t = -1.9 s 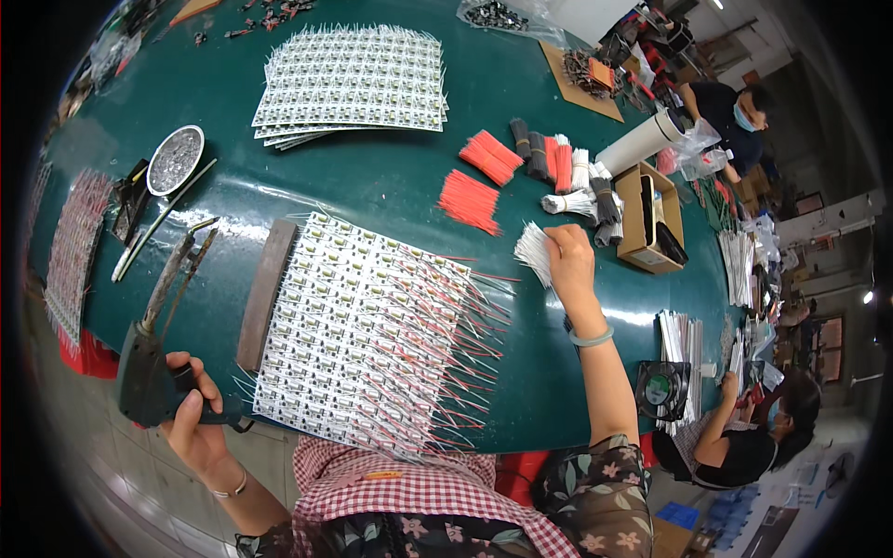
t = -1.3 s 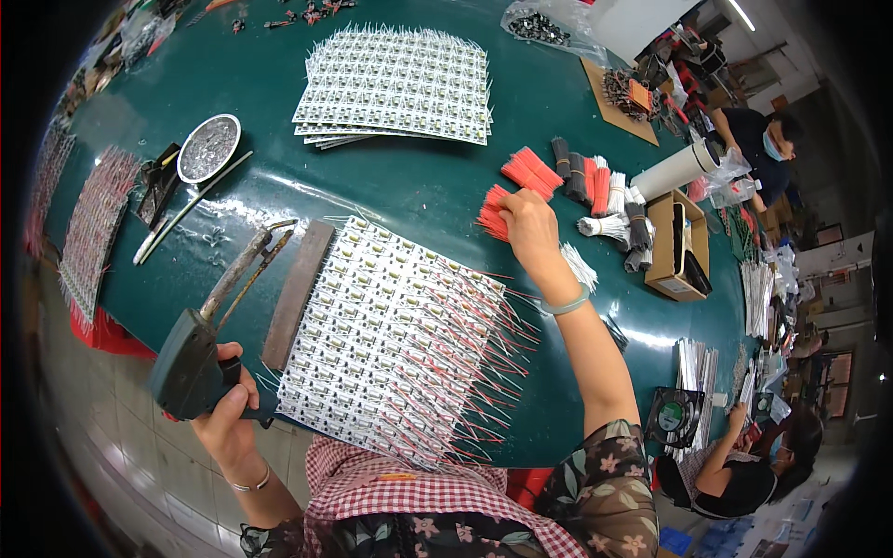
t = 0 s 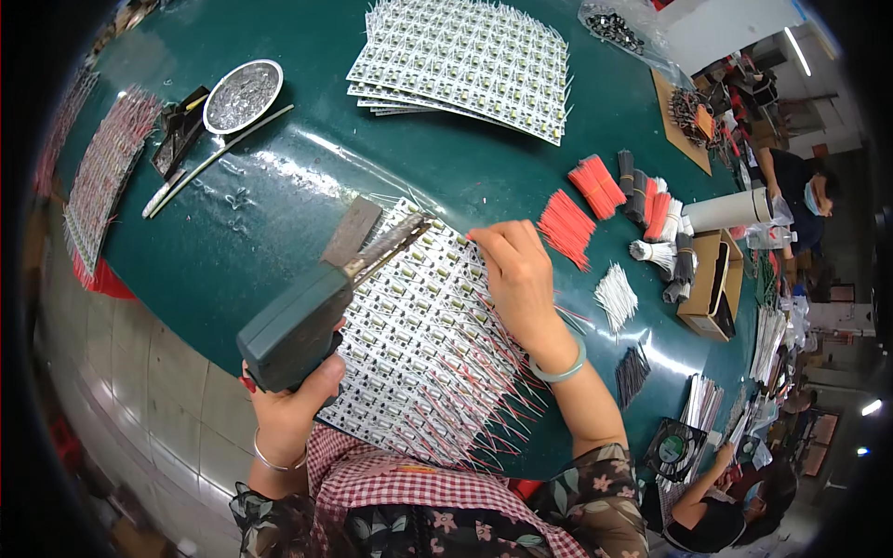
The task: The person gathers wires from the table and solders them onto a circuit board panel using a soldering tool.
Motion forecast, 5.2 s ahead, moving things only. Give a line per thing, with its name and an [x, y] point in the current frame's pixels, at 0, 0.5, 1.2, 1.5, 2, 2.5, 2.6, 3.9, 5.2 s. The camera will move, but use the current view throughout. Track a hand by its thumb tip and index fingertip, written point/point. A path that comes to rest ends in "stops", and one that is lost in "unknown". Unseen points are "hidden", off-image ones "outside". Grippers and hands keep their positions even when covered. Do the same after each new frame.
dark green soldering gun: [315, 304] [370, 303] [403, 302] [405, 302] [390, 303] [405, 300] [406, 300] [361, 318] [387, 316]
small bunch of red wires: [469, 239] [471, 255] [468, 255] [468, 257] [468, 255] [468, 256] [468, 256] [459, 269] [459, 271]
left hand: [329, 361]/[312, 311] [381, 350]/[369, 331] [404, 337]/[394, 322] [405, 336]/[394, 324] [395, 341]/[388, 320] [403, 336]/[394, 323] [406, 333]/[394, 321] [368, 364]/[353, 345] [389, 351]/[378, 341]
right hand: [483, 245]/[478, 236] [483, 265]/[479, 254] [480, 273]/[479, 250] [479, 275]/[479, 252] [481, 274]/[477, 249] [480, 273]/[479, 250] [480, 273]/[479, 250] [477, 286]/[468, 266] [474, 289]/[469, 264]

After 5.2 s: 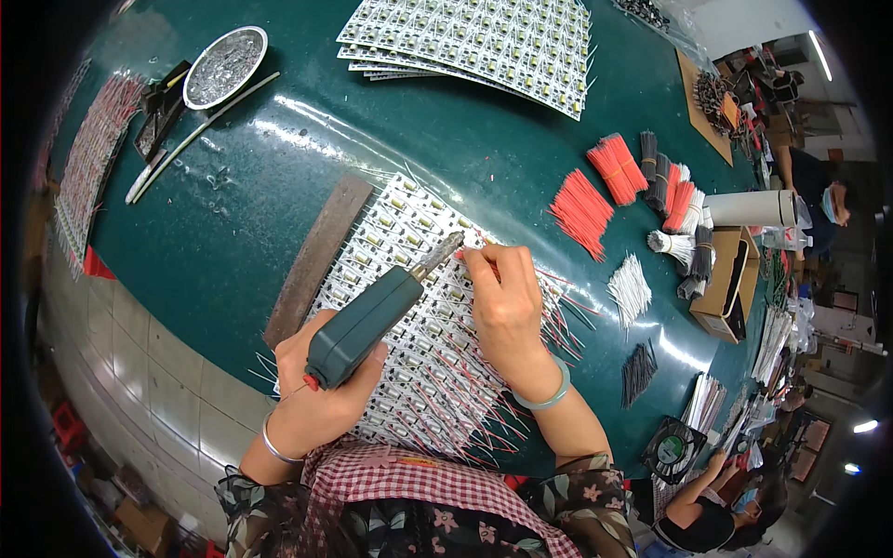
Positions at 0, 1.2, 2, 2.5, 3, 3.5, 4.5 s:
dark green soldering gun: [378, 308] [373, 328] [356, 331] [353, 345] [363, 345] [348, 351] [346, 362]
small bunch of red wires: [462, 255] [453, 270] [453, 271] [442, 288] [445, 286] [441, 285] [434, 300]
left hand: [380, 348]/[368, 336] [372, 365]/[355, 353] [362, 370]/[351, 352] [358, 382]/[342, 368] [361, 381]/[345, 371] [352, 389]/[341, 372] [347, 397]/[333, 385]
right hand: [478, 276]/[474, 249] [473, 290]/[463, 265] [472, 294]/[463, 268] [463, 306]/[452, 285] [463, 307]/[455, 280] [456, 302]/[454, 283] [455, 323]/[443, 297]

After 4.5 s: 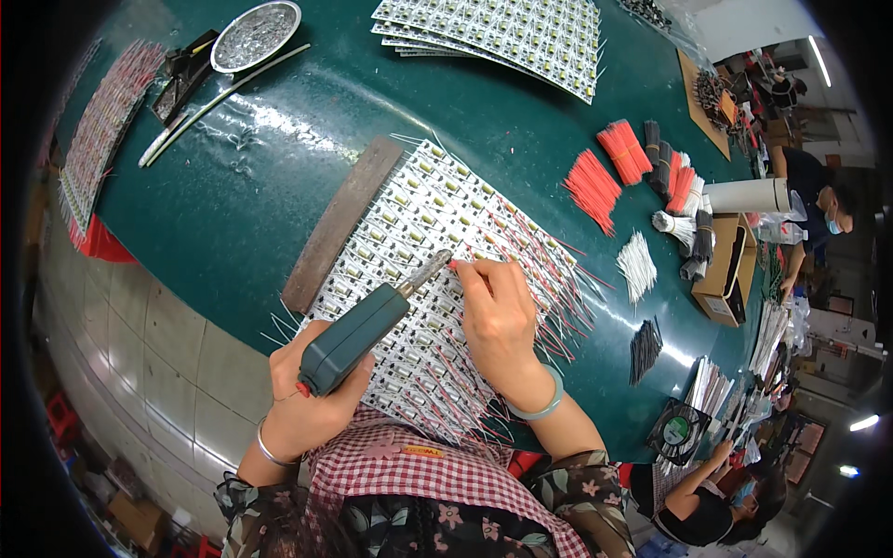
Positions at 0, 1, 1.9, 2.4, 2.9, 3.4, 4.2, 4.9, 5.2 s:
dark green soldering gun: [367, 322] [368, 323] [315, 287] [302, 266] [296, 263] [316, 295] [359, 321] [366, 323] [356, 327]
small bunch of red wires: [455, 265] [455, 266] [457, 258] [473, 251] [489, 244] [505, 237] [452, 273] stops
left hand: [367, 359]/[353, 347] [366, 360]/[355, 349] [317, 326]/[308, 309] [328, 326]/[290, 295] [313, 312]/[255, 288] [328, 337]/[322, 320] [360, 358]/[349, 335] [363, 355]/[353, 344] [358, 364]/[351, 344]
right hand: [474, 290]/[465, 261] [471, 290]/[465, 264] [472, 285]/[466, 257] [535, 228]/[538, 215] [518, 217]/[520, 203] [518, 254]/[514, 251] [474, 291]/[468, 268] stops

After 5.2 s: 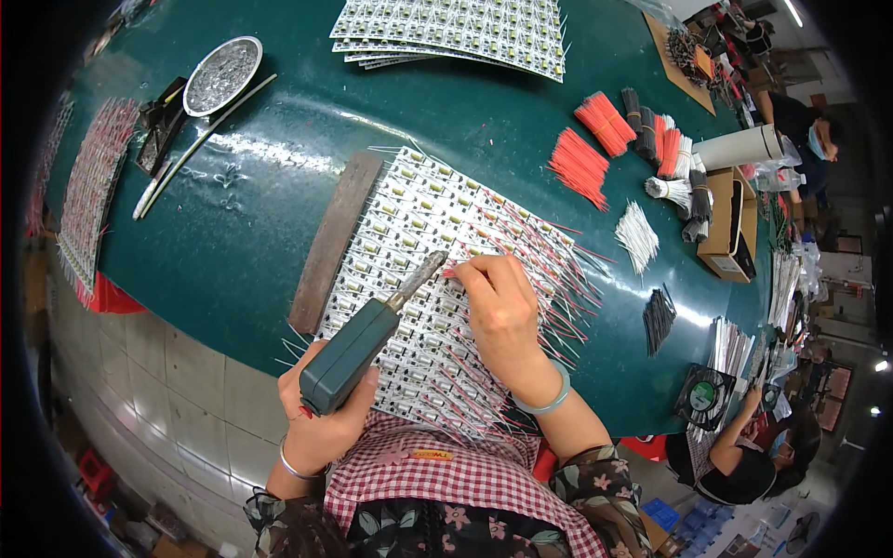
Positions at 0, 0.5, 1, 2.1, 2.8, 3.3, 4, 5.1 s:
dark green soldering gun: [363, 339] [354, 349] [366, 353] [351, 366] [361, 372] [344, 379] [349, 389] [347, 393]
small bunch of red wires: [449, 273] [443, 288] [443, 288] [436, 301] [434, 302] [434, 303] [427, 317] [426, 320]
left hand: [370, 374]/[360, 356] [363, 382]/[351, 363] [369, 382]/[356, 373] [358, 397]/[348, 379] [364, 401]/[349, 394] [356, 413]/[345, 391] [358, 417]/[342, 404] [356, 420]/[343, 406]
right hand: [475, 288]/[464, 268] [467, 307]/[457, 284] [465, 306]/[456, 283] [457, 321]/[450, 299] [455, 323]/[446, 300] [454, 321]/[447, 301] [446, 336]/[438, 318] [447, 336]/[437, 319]

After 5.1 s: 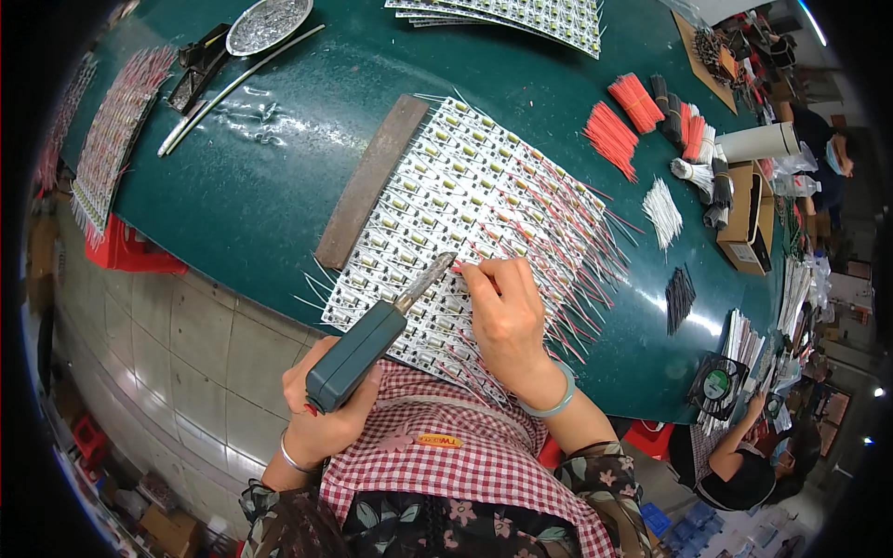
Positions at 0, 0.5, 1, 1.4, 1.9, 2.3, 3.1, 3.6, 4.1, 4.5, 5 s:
dark green soldering gun: [368, 339] [377, 338] [362, 342] [360, 349] [366, 356] [356, 357] [350, 368] [357, 372] [347, 379] [345, 380] [351, 387]
small bunch of red wires: [458, 269] [458, 271] [457, 270] [453, 282] [449, 287] [448, 286] [443, 297] [441, 299] [440, 300] [440, 311] [432, 315]
left hand: [375, 370]/[363, 353] [379, 368]/[368, 355] [371, 375]/[363, 357] [368, 380]/[359, 358] [372, 383]/[358, 371] [367, 384]/[356, 373] [358, 398]/[346, 380] [363, 400]/[349, 386] [359, 405]/[350, 390] [356, 408]/[346, 391] [358, 414]/[344, 399]
right hand: [477, 288]/[469, 267] [478, 292]/[468, 267] [478, 290]/[470, 268] [472, 297]/[468, 278] [470, 306]/[464, 284] [469, 305]/[462, 283] [462, 318]/[454, 298] [459, 318]/[450, 301] [457, 319]/[450, 300] [456, 327]/[450, 315] [454, 336]/[440, 315]

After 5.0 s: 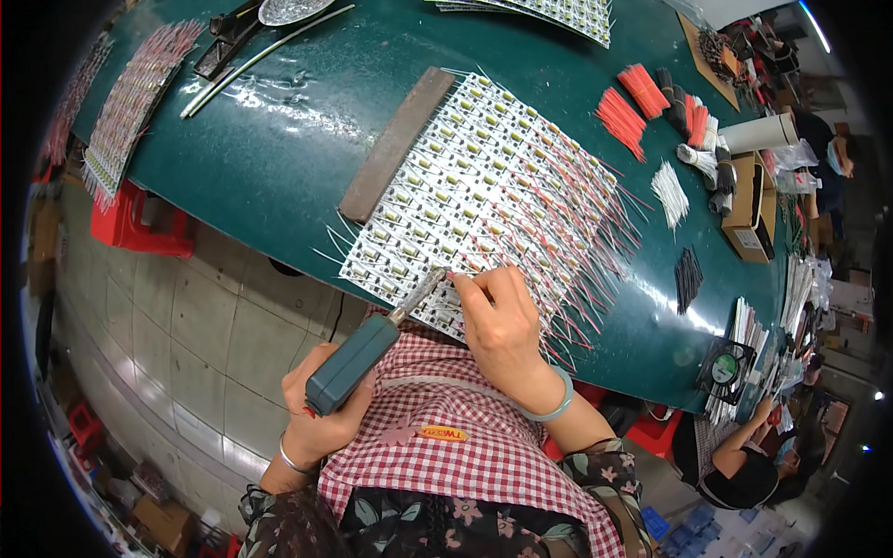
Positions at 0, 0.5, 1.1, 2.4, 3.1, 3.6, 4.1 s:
dark green soldering gun: [364, 349] [357, 357] [354, 361] [346, 376] [348, 382] [330, 387] [319, 346]
small bunch of red wires: [452, 276] [450, 276] [444, 289] [442, 298] [432, 308] [436, 308] hidden
left hand: [370, 378]/[356, 361] [366, 380]/[356, 364] [360, 388]/[349, 370] [352, 399]/[342, 382] [354, 405]/[342, 389] [341, 411]/[332, 392] [335, 376]/[327, 359]
right hand: [473, 300]/[460, 276] [471, 299]/[460, 274] [462, 309]/[452, 291] [456, 319]/[448, 304] [454, 326]/[443, 309] [455, 328]/[442, 310] [570, 210]/[573, 207]

